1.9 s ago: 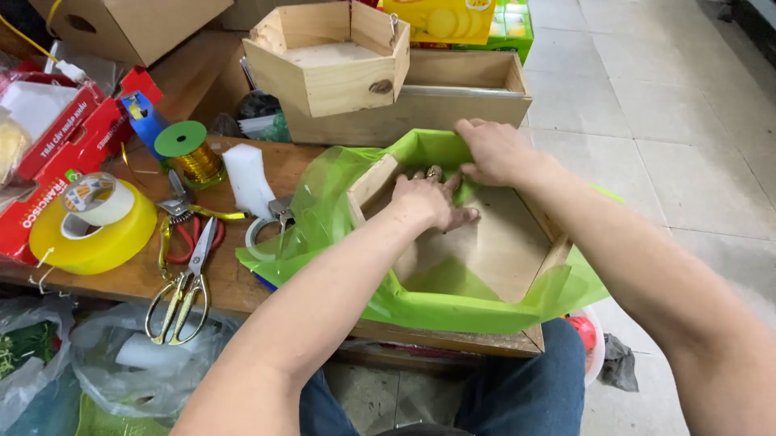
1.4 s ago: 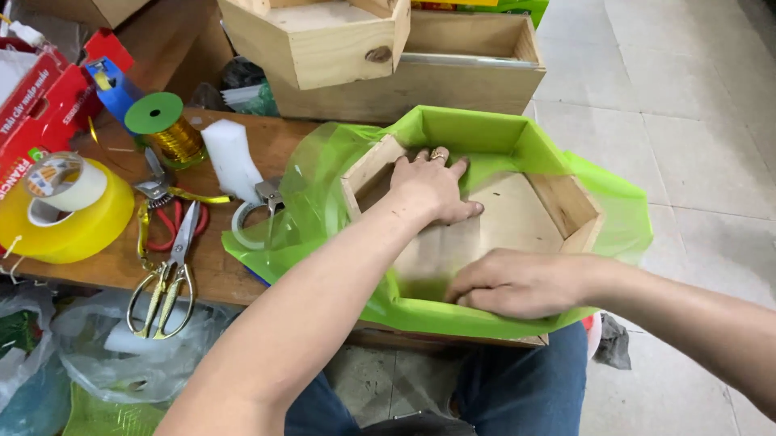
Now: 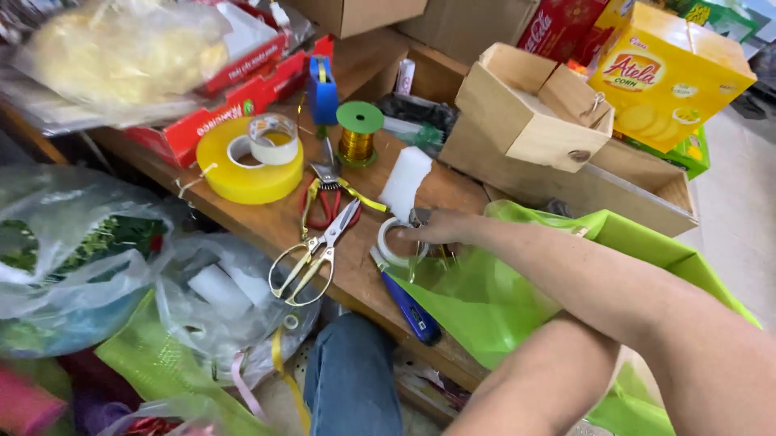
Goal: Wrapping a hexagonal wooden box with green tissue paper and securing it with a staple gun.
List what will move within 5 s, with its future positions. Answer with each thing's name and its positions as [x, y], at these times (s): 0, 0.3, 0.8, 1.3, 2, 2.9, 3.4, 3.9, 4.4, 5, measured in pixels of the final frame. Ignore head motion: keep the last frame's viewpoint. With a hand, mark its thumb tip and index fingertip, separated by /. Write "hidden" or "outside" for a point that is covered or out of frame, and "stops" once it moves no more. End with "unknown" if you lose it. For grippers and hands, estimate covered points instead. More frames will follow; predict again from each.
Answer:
hexagonal wooden box: [643, 303] [641, 287] [655, 349] [636, 336] [631, 333] [633, 329] [646, 333] [645, 325] [689, 339] [683, 353]
green tissue paper sheet: [533, 291] [515, 294] [526, 302] [514, 306] [505, 304] [512, 302] [552, 345] [557, 361] [602, 376] [663, 403]
chrome staple gun: [429, 236] [428, 238] [715, 166] [691, 345] [668, 335] [672, 315] [628, 300] [624, 304] [639, 307] outside
left hand: [598, 288]/[580, 260] [566, 274]/[544, 248] [629, 320]/[604, 273] [625, 311]/[624, 283] [618, 305]/[616, 283] [621, 311]/[604, 283] [624, 321]/[604, 312] [577, 229]/[573, 217] [662, 266]/[639, 231] [549, 369]/[595, 347]
right hand: [389, 239]/[417, 221] [406, 228]/[413, 228] outside/[757, 131] [689, 305]/[686, 323] [652, 307]/[672, 326] [665, 281]/[662, 294] [615, 264]/[617, 281] [613, 272]/[615, 292] [630, 283]/[618, 292] outside

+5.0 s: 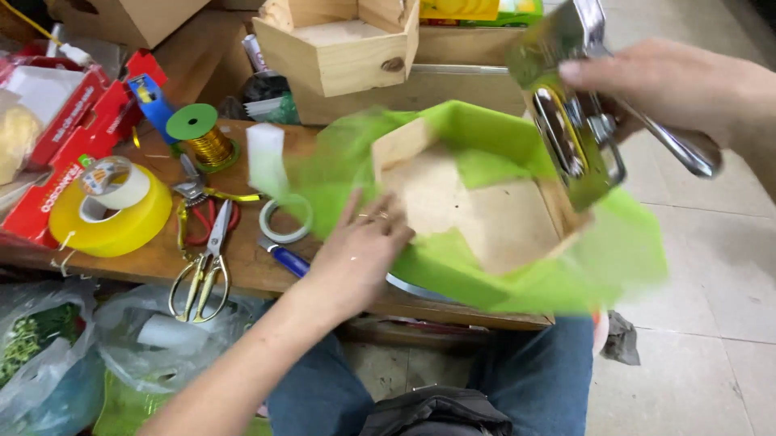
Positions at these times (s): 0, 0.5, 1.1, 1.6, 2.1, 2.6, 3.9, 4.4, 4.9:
hexagonal wooden box: [475, 200] [446, 212] [442, 212] [442, 217] [434, 211] [437, 210] [456, 219] [461, 217] [456, 227]
green tissue paper sheet: [473, 248] [446, 277] [452, 268] [447, 277] [442, 276] [435, 271] [450, 289] [454, 291] [442, 309]
chrome staple gun: [582, 109] [466, 180] [410, 171] [407, 177] [392, 222] [388, 206] [643, 409] stops
left hand: [376, 264]/[409, 228] [346, 213]/[334, 180] [339, 207]/[342, 187] [346, 217]/[326, 186] [362, 226]/[347, 197] [325, 214]/[303, 197] [479, 318]/[465, 318] [505, 390]/[459, 336] [370, 425]/[352, 385]
right hand: [558, 91]/[555, 128] [426, 176]/[468, 188] [385, 182]/[412, 173] [389, 162]/[419, 164] [368, 224]/[409, 221] [398, 171]/[425, 176] [517, 282]/[511, 269] [527, 272]/[519, 264] [575, 266]/[580, 252]

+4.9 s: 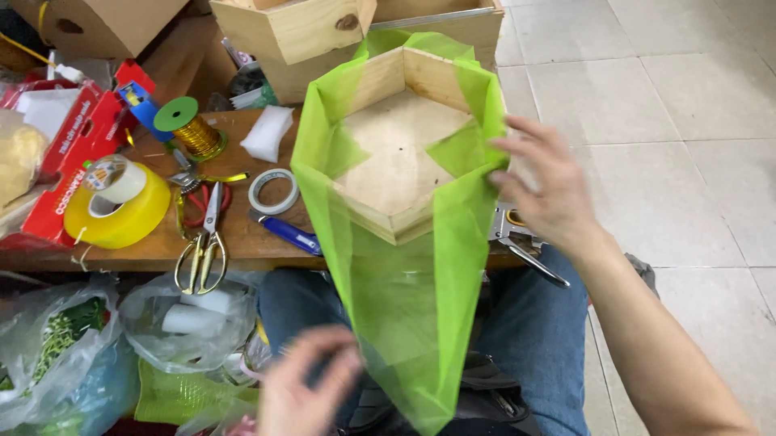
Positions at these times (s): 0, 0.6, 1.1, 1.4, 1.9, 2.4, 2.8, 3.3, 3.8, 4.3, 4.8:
hexagonal wooden box: [400, 143] [400, 143] [415, 148] [413, 148] stops
green tissue paper sheet: [403, 230] [413, 242] [423, 234] [424, 241] [430, 231] [426, 231] [429, 231] [428, 230] [429, 231] stops
left hand: [344, 339]/[328, 310] [382, 317]/[380, 296] [417, 237]/[408, 215] [422, 236]/[417, 214] [449, 226]/[444, 187] [427, 226]/[435, 209] [424, 230]/[430, 217] [416, 236]/[425, 219] [419, 237]/[435, 212] [421, 255]/[442, 244] [412, 254]/[414, 253]
right hand: [522, 167]/[523, 151] [490, 263]/[484, 262] [435, 304]/[430, 294] [505, 272]/[487, 267] [446, 290]/[440, 281] [473, 268]/[461, 262] [461, 254]/[457, 256] [471, 268]/[461, 267] [467, 264]/[461, 253] [476, 277]/[472, 264] [474, 265]/[464, 259]

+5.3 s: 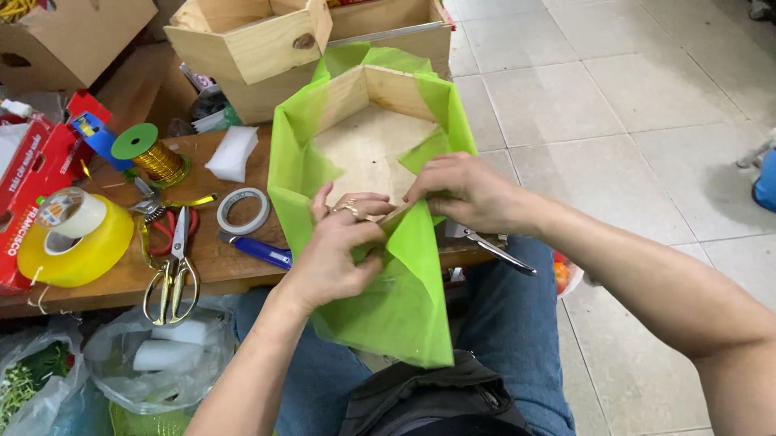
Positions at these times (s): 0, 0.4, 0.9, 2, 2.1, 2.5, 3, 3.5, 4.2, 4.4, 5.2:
hexagonal wooden box: [367, 151] [375, 144] [350, 154] [357, 151] [358, 151] [365, 146] [361, 146] [359, 144] [363, 82] [373, 90] [370, 89]
green tissue paper sheet: [388, 230] [362, 208] [324, 211] [339, 188] [340, 188] [352, 182] [352, 179] [353, 169] [365, 95] [374, 96] [379, 98]
chrome staple gun: [487, 239] [487, 239] [487, 239] [487, 239] [487, 239] [487, 239] [487, 239] [487, 239] [487, 239] [487, 239] [441, 260]
left hand: [376, 253]/[380, 247] [368, 370]/[352, 365] [273, 239]/[259, 233] [369, 237]/[379, 216] [387, 228]/[385, 223] [380, 232]/[381, 226] [369, 234]/[367, 232] [377, 240]/[374, 233] [395, 203]/[376, 190] [391, 206]/[368, 197] [336, 196]/[343, 207]
right hand: [422, 201]/[406, 206] [407, 209]/[400, 205] [390, 209]/[379, 201] [397, 194]/[383, 196] [401, 192]/[385, 193] [415, 220]/[399, 196] [430, 171]/[419, 159] [443, 145]/[461, 137] [449, 118]/[460, 94] [452, 142]/[465, 103] [481, 270]/[470, 246]

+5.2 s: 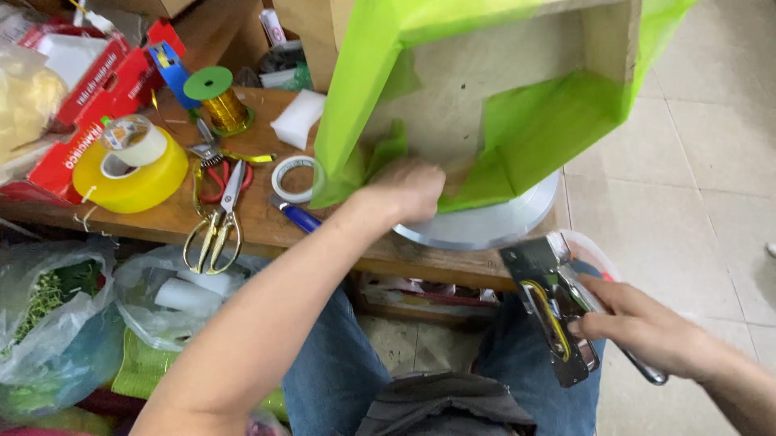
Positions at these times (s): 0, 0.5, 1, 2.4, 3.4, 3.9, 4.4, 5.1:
hexagonal wooden box: [485, 85] [487, 77] [506, 80] [469, 75] [458, 136] [457, 146] [454, 147] [447, 150]
green tissue paper sheet: [491, 97] [491, 100] [505, 103] [491, 70] [454, 177] [455, 190] [455, 186] [449, 184]
chrome staple gun: [560, 309] [490, 232] [494, 230] [561, 267] stops
left hand: [412, 190]/[417, 203] [427, 174]/[430, 188] [426, 175]/[429, 179] [336, 196]/[337, 199] [437, 239]/[414, 173] [440, 231]/[450, 216] [431, 229]/[441, 216] [457, 230]/[437, 225]
right hand: [560, 313]/[544, 281] [467, 221]/[489, 233] [447, 231]/[484, 229] [531, 150]/[528, 178] [525, 88]/[541, 88] [495, 232]/[498, 216] [516, 311]/[470, 307] [542, 256]/[527, 265]

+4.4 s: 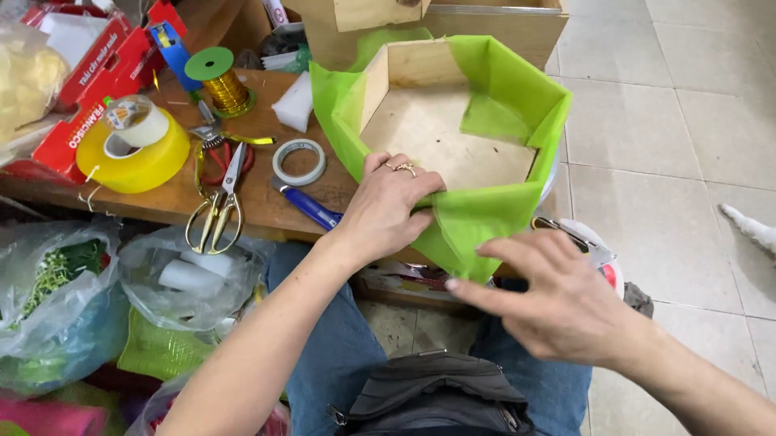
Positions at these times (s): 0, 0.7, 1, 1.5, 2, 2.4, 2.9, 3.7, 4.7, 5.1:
green tissue paper sheet: [449, 170] [442, 167] [444, 168] [452, 160] [450, 158] [449, 157] [451, 156] [458, 153] [456, 145] [450, 139]
left hand: [424, 212]/[434, 199] [450, 214]/[430, 208] [446, 221]/[448, 187] [472, 244]/[462, 217] [461, 213]/[453, 212] [453, 197]/[439, 200] [448, 191]/[433, 194] [442, 183]/[427, 193] [438, 197]/[453, 180] [431, 208]/[440, 200]
right hand: [503, 291]/[458, 286] [529, 238]/[514, 246] [532, 220]/[517, 230] [538, 212]/[530, 224] [520, 206]/[528, 194] [513, 188]/[521, 183] [506, 186]/[516, 183] [563, 178]/[557, 168] [481, 205]/[481, 196] [487, 205]/[500, 187]

